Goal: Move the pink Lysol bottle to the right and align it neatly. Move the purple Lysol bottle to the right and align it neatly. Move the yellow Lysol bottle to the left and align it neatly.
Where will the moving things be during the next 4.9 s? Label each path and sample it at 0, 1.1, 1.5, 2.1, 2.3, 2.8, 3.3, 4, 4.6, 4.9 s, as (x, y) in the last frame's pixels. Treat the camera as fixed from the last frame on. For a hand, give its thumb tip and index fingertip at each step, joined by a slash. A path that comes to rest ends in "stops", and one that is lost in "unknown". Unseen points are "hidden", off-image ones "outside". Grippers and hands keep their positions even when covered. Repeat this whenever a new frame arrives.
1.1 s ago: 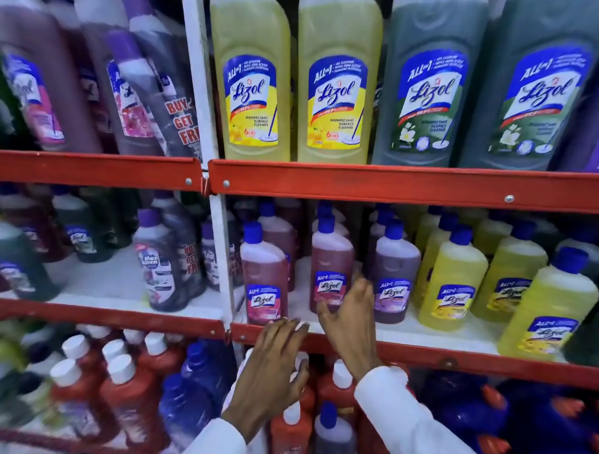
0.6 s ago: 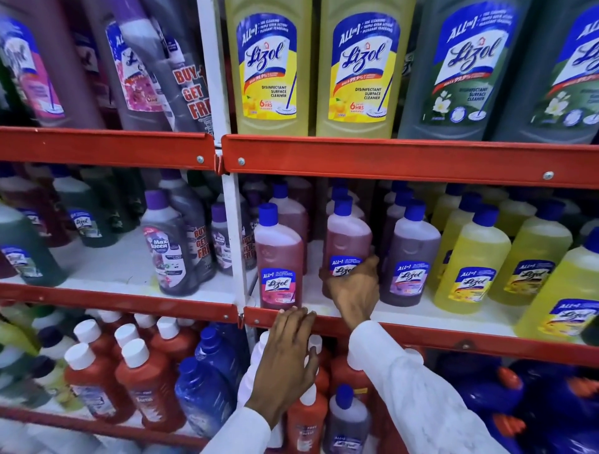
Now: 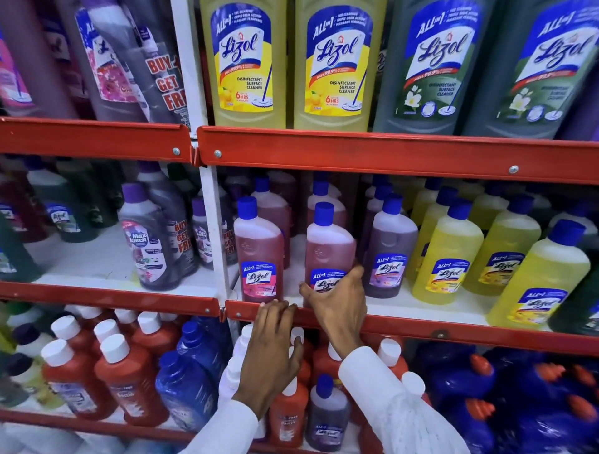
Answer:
small purple Lizol bottle: (388, 251) (390, 263) stops
small yellow Lizol bottle: (447, 256) (447, 256) (447, 256) (451, 258) (459, 269) (463, 274) stops
left hand: (297, 339)/(294, 310) (306, 338)/(302, 306) (305, 338)/(301, 306) (308, 332)/(302, 306) (309, 332)/(301, 308) (307, 331)/(301, 306) (315, 304)/(310, 276) (313, 301)/(308, 278) (375, 310)/(370, 287) (373, 305)/(372, 288)
right hand: (299, 283)/(346, 270) (358, 290)/(408, 279) (385, 281)/(427, 273) (417, 280)/(461, 279) (422, 289)/(469, 291) (450, 304)/(497, 300) (340, 320)/(344, 286) (342, 314)/(343, 279) (402, 317)/(409, 287) (399, 314)/(402, 285)

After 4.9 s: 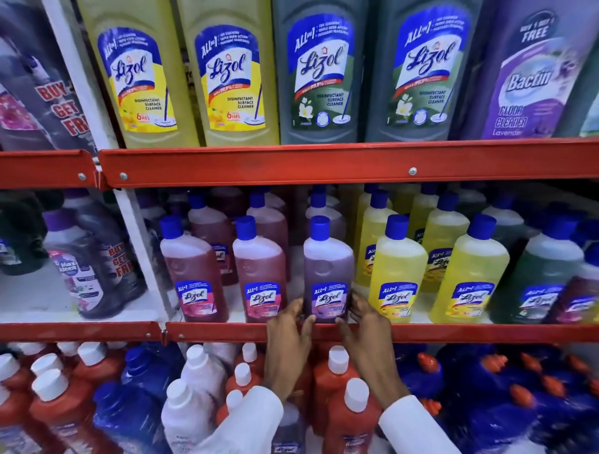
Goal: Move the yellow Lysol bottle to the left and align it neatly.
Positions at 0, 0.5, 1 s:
left hand: (312, 314)/(311, 296) (314, 315)/(310, 295) (381, 319)/(383, 299)
right hand: (339, 321)/(342, 290) (340, 321)/(347, 293) (410, 324)/(412, 294)

